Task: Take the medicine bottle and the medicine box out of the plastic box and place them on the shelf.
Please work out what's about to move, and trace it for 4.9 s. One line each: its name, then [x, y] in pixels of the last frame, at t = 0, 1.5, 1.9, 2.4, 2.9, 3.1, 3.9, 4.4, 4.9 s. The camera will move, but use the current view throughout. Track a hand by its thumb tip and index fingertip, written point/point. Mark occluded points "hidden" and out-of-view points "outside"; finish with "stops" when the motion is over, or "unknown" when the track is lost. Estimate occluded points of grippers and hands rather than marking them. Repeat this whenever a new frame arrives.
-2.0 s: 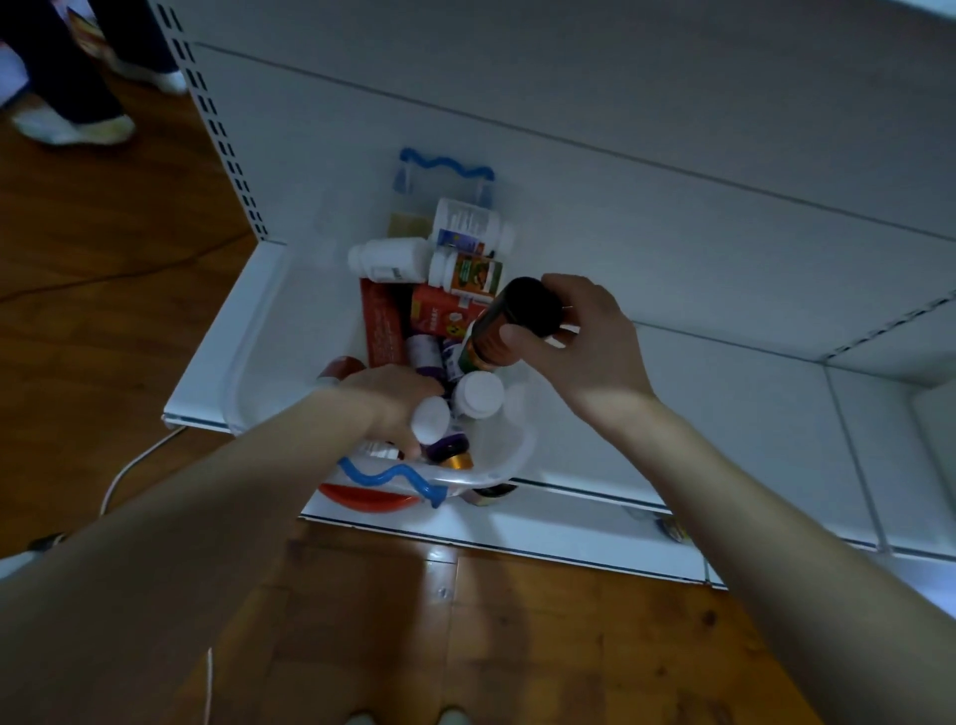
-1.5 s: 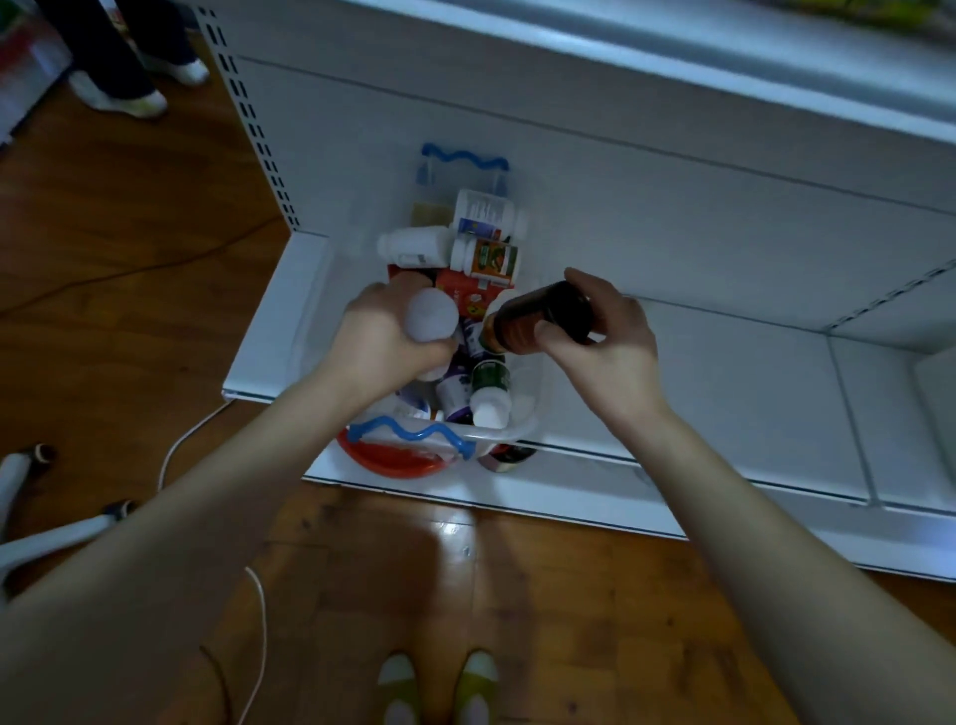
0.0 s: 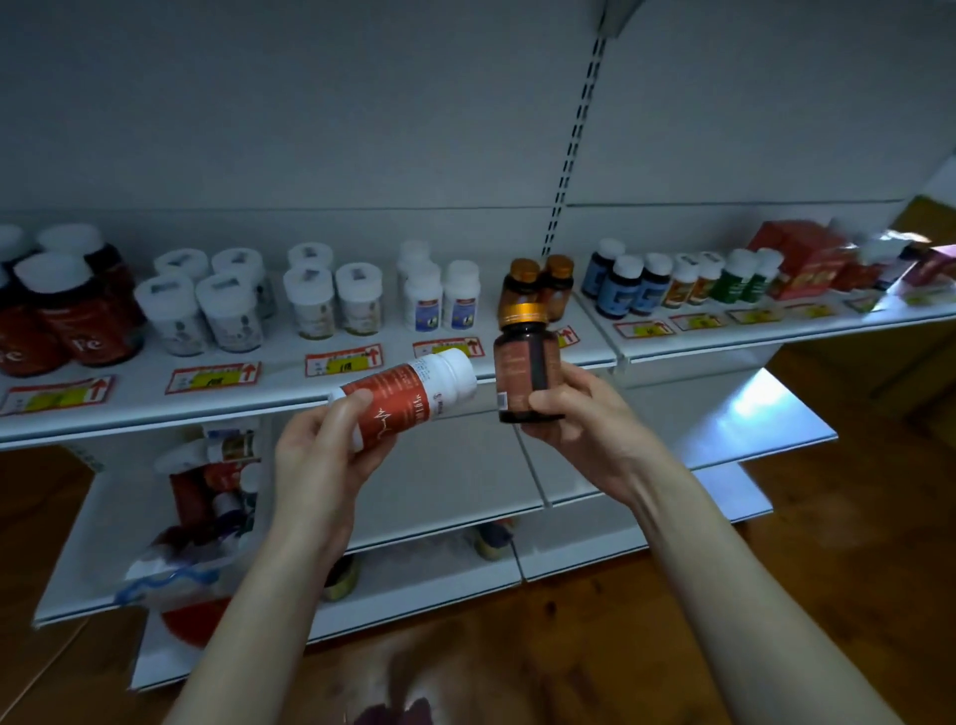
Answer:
brown bottle with orange cap: [527, 363] [622, 272] [589, 262] [534, 209] [515, 259] stops
white bottle with red label: [406, 396] [573, 253] [558, 261] [524, 255] [492, 263] [486, 265] [538, 239] [669, 265] [934, 312]
left hand: [363, 390]/[363, 398] [510, 269]/[512, 263] [495, 280]/[487, 279] [465, 275]/[458, 277] [438, 286]/[438, 285] [435, 287]/[433, 287] [498, 254]/[488, 266] [631, 273]/[640, 293] [913, 349]/[867, 349]
right hand: [532, 403]/[511, 366] [603, 234]/[603, 232] [580, 224]/[568, 211] [538, 186]/[537, 161] [510, 250]/[496, 232] [507, 255]/[492, 239] [521, 192]/[518, 224] [667, 214]/[657, 227] [929, 281]/[921, 272]

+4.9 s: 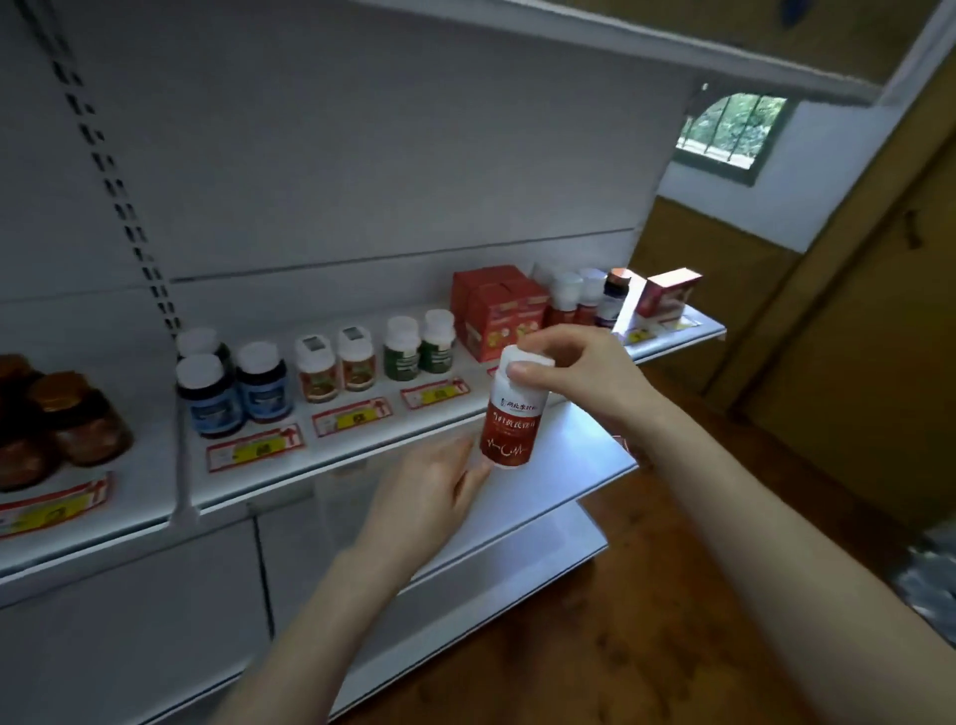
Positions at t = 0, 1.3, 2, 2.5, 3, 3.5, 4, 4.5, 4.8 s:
white bottle with red label: [515, 408] [613, 221] [607, 248] [587, 261] [591, 260] [612, 260] hidden hidden hidden
left hand: [496, 462]/[483, 452] [611, 344]/[581, 338] [610, 378]/[576, 374] [596, 406]/[573, 380] [600, 404]/[578, 380] [533, 407]/[498, 401] outside outside unknown
right hand: [507, 367]/[512, 349] [591, 204]/[589, 192] [576, 233]/[570, 220] [563, 266]/[555, 254] [568, 254]/[555, 249] [460, 267]/[446, 275] outside outside outside

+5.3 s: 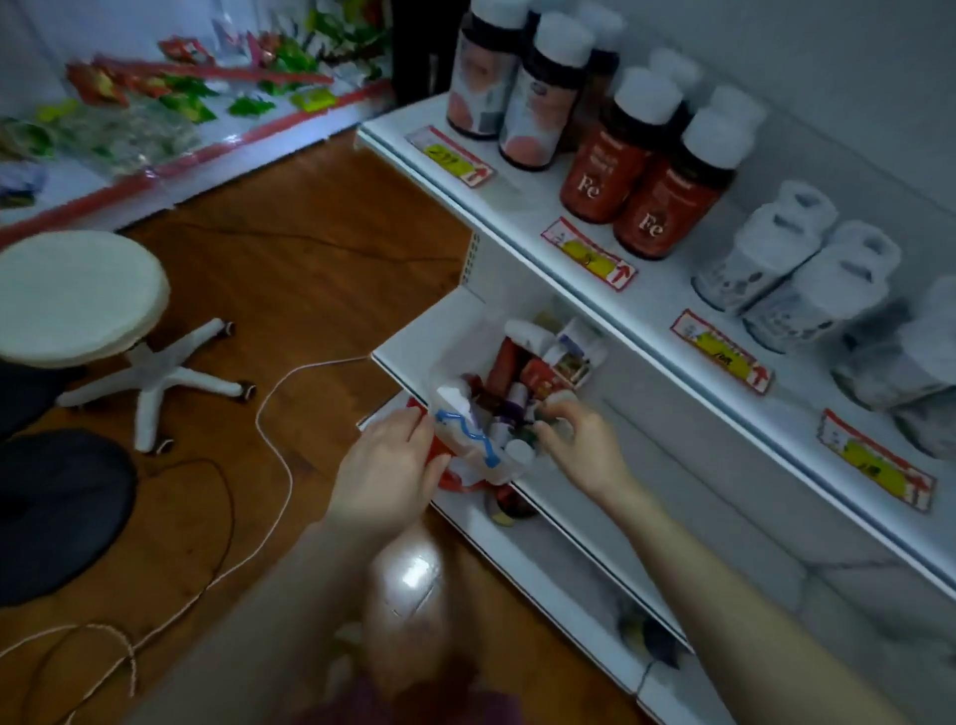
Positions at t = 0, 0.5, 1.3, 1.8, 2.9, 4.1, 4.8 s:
white bottle with green label: hidden [528, 401] [551, 398] [549, 418] [545, 448] hidden hidden
white bottle with blue label: [527, 335] [527, 335] [527, 335] [536, 339] [512, 391] outside outside
left hand: [435, 470]/[424, 429] [463, 389]/[455, 362] [482, 384]/[476, 364] [532, 350]/[538, 311] [536, 388]/[523, 354] outside unknown
right hand: [540, 425]/[543, 417] [537, 402]/[549, 388] [554, 398]/[562, 373] [553, 414]/[563, 389] [551, 450]/[571, 426] unknown

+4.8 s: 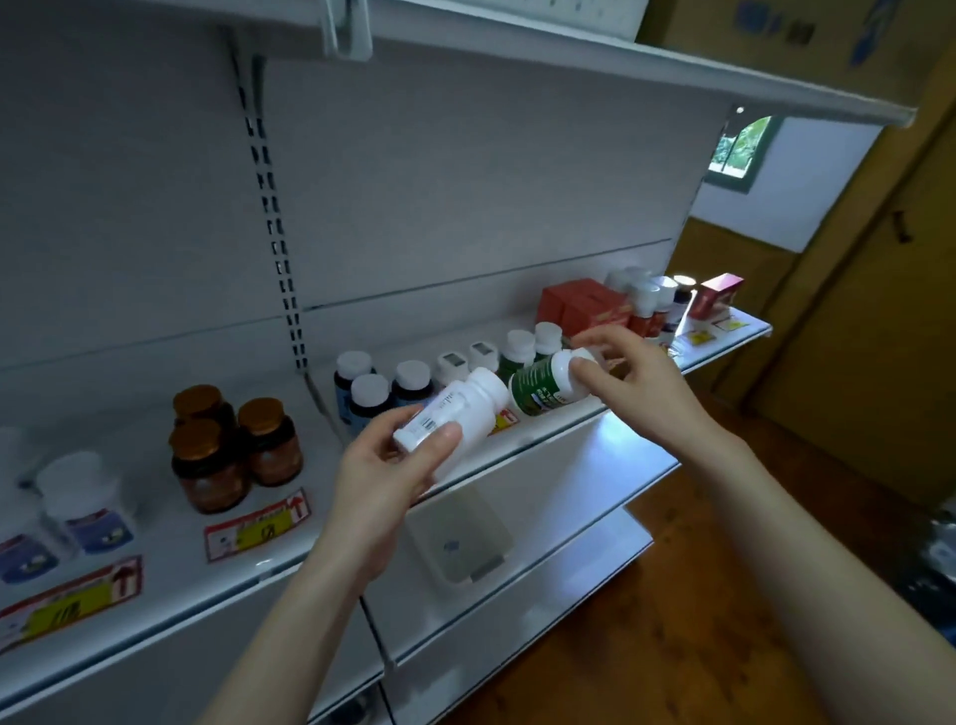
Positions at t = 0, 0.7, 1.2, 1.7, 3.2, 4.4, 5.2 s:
white bottle with green label: [550, 383] [561, 267] [522, 314] [514, 323] [509, 339] hidden hidden
white bottle with blue label: [451, 423] [514, 335] [519, 348] [515, 358] [198, 508] [50, 433] [32, 445]
left hand: [468, 426]/[440, 406] [537, 348]/[495, 347] [533, 371]/[494, 360] [524, 381]/[499, 365] [209, 579]/[123, 584] [95, 646]/[2, 660] [46, 662]/outside
right hand: [573, 360]/[566, 342] [546, 256]/[535, 242] [489, 304]/[478, 298] [486, 320]/[476, 315] [167, 454]/[153, 445] [24, 426]/[34, 406] outside

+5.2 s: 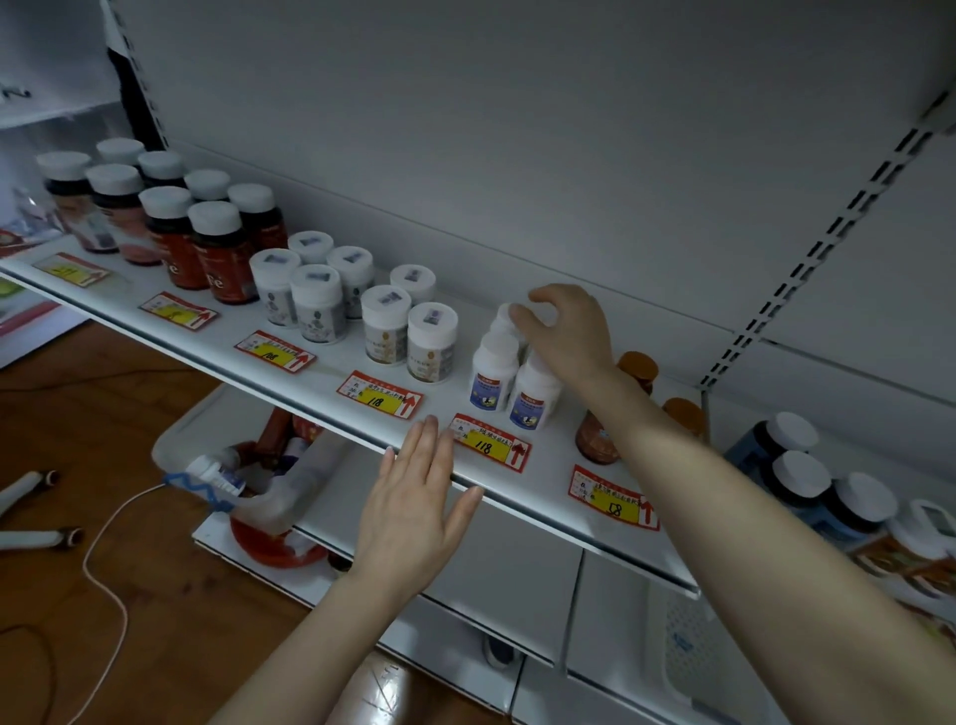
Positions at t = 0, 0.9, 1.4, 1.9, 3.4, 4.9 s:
white bottle with blue label: [217, 477] [217, 477] [217, 477] [217, 477] [300, 438] [198, 496]
white bottle with orange and green label: hidden hidden [307, 406] [307, 406] [312, 409] [153, 478]
left hand: [475, 476]/[440, 437] [3, 525]/[24, 517] [91, 482]/[110, 450] [171, 472]/[171, 458] [307, 427]/[308, 395] [165, 494]/[176, 456]
right hand: [516, 303]/[528, 292] [23, 402]/[66, 383] [180, 440]/[207, 429] [212, 466]/[234, 443] [292, 431]/[314, 426] [207, 472]/[230, 462]

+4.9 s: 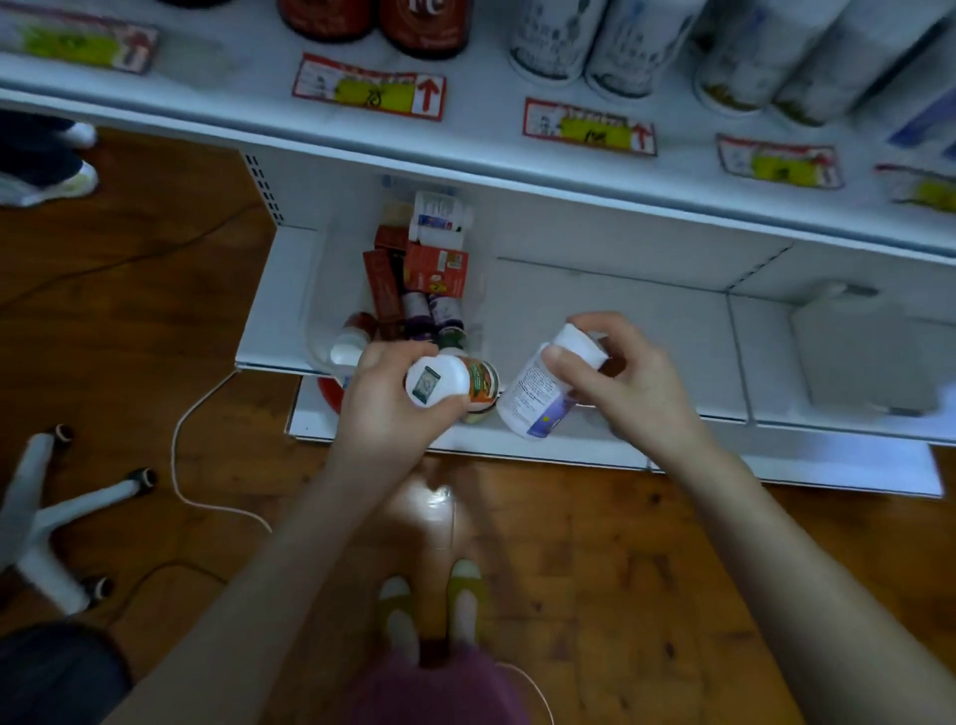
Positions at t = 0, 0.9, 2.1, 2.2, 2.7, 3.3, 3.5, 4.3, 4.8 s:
white bottle with blue label: [550, 383] outside outside outside outside outside stops
white bottle with orange and green label: [453, 381] outside outside outside outside outside outside outside outside
left hand: [464, 397]/[437, 346] outside outside outside outside outside outside outside outside
right hand: [545, 349]/[562, 327] outside outside outside outside outside outside outside outside

